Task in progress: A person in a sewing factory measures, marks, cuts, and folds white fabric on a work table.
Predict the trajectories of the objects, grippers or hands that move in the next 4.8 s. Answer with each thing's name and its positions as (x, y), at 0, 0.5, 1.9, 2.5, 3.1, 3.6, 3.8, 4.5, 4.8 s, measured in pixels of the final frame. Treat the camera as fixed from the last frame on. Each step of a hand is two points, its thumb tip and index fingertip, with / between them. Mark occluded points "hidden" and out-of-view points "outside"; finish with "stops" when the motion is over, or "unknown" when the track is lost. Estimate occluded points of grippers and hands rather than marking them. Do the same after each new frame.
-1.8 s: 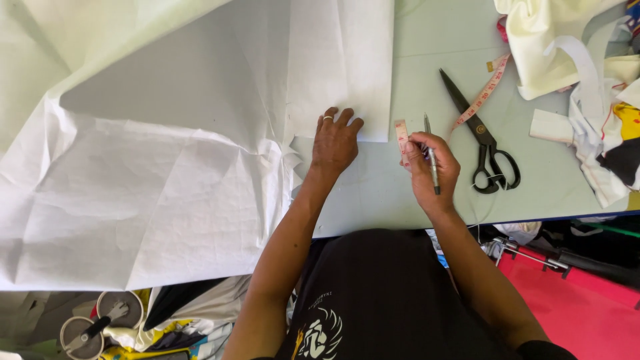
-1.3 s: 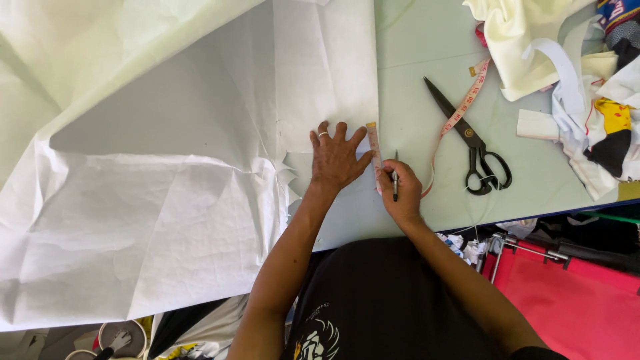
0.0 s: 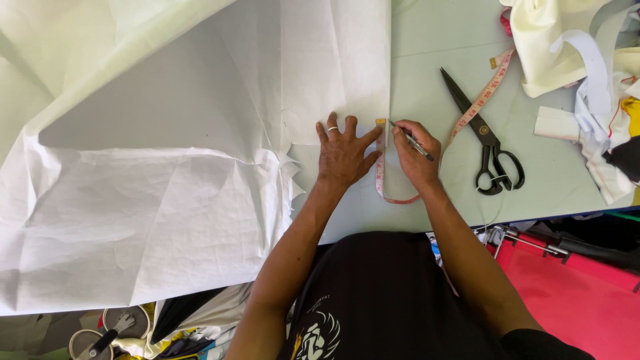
pink measuring tape: (455, 132) (457, 130) (420, 152) (388, 133) (449, 160) (449, 155) stops
ballpoint pen: (412, 141) (411, 139) (374, 162) (347, 163) (426, 189) (423, 185) stops
left hand: (376, 152)/(379, 128) (377, 152)/(380, 128) (359, 181)/(329, 171) (330, 171)/(314, 163) (337, 163)/(311, 156) (345, 164)/(309, 154) (345, 164)/(310, 155) (343, 164)/(310, 155) (355, 166)/(310, 155)
right hand: (397, 128)/(396, 123) (395, 128)/(392, 124) (351, 163)/(346, 158) (329, 166)/(325, 159) (406, 187)/(404, 179) (408, 179)/(406, 171) stops

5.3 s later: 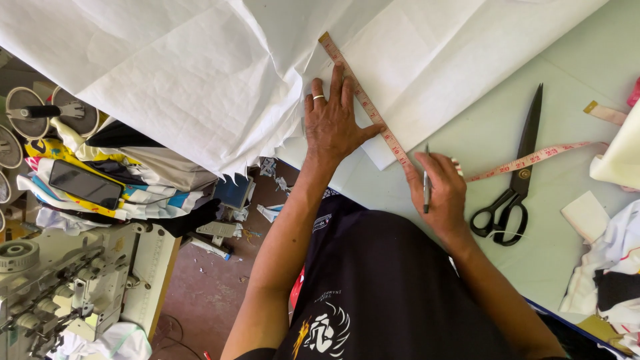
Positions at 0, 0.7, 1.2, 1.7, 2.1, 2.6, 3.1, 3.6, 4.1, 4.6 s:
pink measuring tape: (474, 178) (480, 176) (439, 193) (439, 193) (440, 192) (482, 172) (568, 156) stops
ballpoint pen: (426, 181) (421, 150) (396, 113) (392, 90) (380, 90) (434, 181) (508, 204) (591, 230) (597, 226) (597, 226)
black tailor's scissors: (522, 175) (522, 175) (522, 175) (522, 175) (522, 175) (522, 175) (522, 175) (522, 175) (504, 206) (432, 218)
left hand: (383, 128)/(345, 80) (384, 127)/(346, 81) (381, 123)/(346, 82) (380, 130)/(347, 80) (380, 130)/(346, 80) (382, 131)/(340, 76) (381, 135)/(336, 81) (360, 131)/(333, 87) (358, 141)/(333, 94) (361, 139)/(334, 92)
right hand: (413, 164)/(416, 155) (403, 142)/(396, 136) (379, 108)/(372, 105) (367, 85)/(364, 83) (357, 83)/(354, 85) (422, 172)/(424, 155) (583, 183)/(626, 169) (565, 236)/(579, 222) (487, 242)/(507, 231) (443, 255)/(449, 247)

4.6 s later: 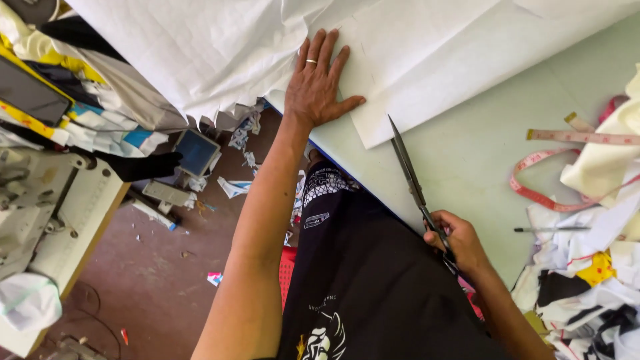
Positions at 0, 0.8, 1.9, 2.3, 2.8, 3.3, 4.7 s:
black tailor's scissors: (417, 195) (414, 179) (401, 154) (396, 144) (390, 122) (385, 101) (382, 81)
left hand: (367, 98)/(348, 44) (368, 97)/(348, 44) (357, 82)/(347, 46) stops
right hand: (422, 231)/(426, 227) (414, 217)/(424, 217) (399, 189)/(411, 198) (393, 178)/(410, 192) (386, 158)/(406, 172) (380, 138)/(394, 151) (378, 120)/(405, 132)

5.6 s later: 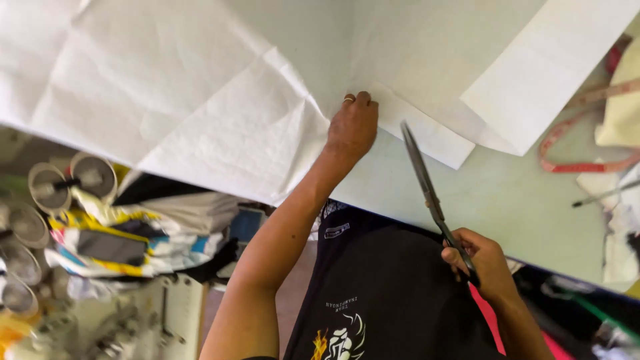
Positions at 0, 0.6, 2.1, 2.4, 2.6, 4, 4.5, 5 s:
black tailor's scissors: (433, 203) (356, 189) (353, 162) (351, 155) (351, 153) (455, 237) (536, 217) (536, 217)
large white fabric sheet: (290, 80) (238, 50) (230, 42) (230, 40) (228, 39) (244, 33) (268, 11) outside
small white fabric strip: (425, 132) (416, 124) (417, 127) (417, 128) (418, 125) (418, 125) (418, 125) (465, 138)
left hand: (354, 122)/(367, 117) (344, 97)/(367, 96) (345, 100)/(376, 90) (348, 103)/(375, 89) (347, 104)/(380, 83) (351, 81)/(358, 52) outside outside
right hand: (439, 248)/(445, 252) (345, 219)/(348, 229) (332, 188)/(342, 208) (331, 180)/(338, 197) (330, 177)/(340, 200) (432, 275)/(453, 271) (478, 194)/(502, 177) (497, 146)/(509, 137)

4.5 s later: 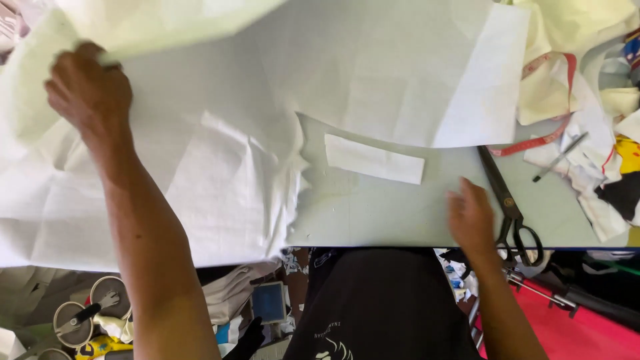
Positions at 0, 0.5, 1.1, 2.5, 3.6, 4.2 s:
large white fabric sheet: (225, 120) outside outside hidden hidden hidden
small white fabric strip: (374, 160) (408, 161) hidden (335, 172) (297, 160) (287, 167)
left hand: (90, 77)/(88, 53) outside (445, 132)/(462, 128) (327, 163)/(316, 150) (243, 149)/(234, 146) (237, 162)/(234, 159)
right hand: (451, 200)/(464, 179) (439, 158)/(443, 148) outside (383, 197)/(389, 163) (371, 193)/(375, 176) (358, 204)/(363, 187)

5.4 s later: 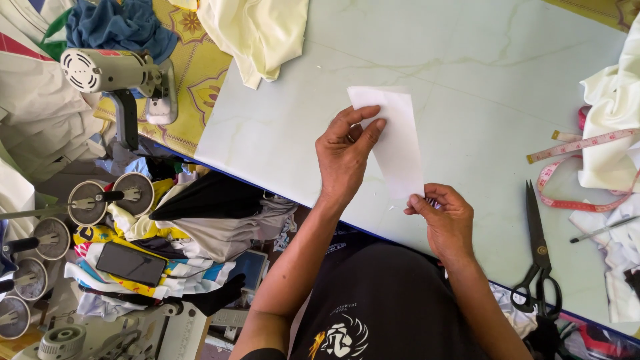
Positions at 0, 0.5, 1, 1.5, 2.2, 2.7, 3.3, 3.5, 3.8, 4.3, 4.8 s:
black tailor's scissors: (540, 251) (540, 251) (540, 251) (540, 251) (540, 251) (538, 243) (524, 245) (497, 227) (467, 212) stops
small white fabric strip: (394, 140) (402, 156) (389, 149) (392, 155) (421, 174) (407, 174) (421, 169) (422, 176) (418, 182) stops
left hand: (379, 123)/(374, 111) (394, 137)/(381, 121) (373, 111)/(349, 95) (381, 118)/(367, 113) (423, 148)/(412, 142) (412, 143)/(406, 141) (433, 141)/(429, 135) (438, 152)/(437, 139) (437, 164)/(437, 149) stops
right hand: (414, 199)/(423, 189) (413, 199)/(422, 180) (410, 192)/(420, 183) (406, 195)/(415, 186) (445, 168)/(452, 165) (516, 258)/(533, 244) (506, 287)/(530, 261) (486, 288)/(495, 239) (456, 288)/(476, 221) (440, 274)/(480, 221) (439, 267)/(478, 223)

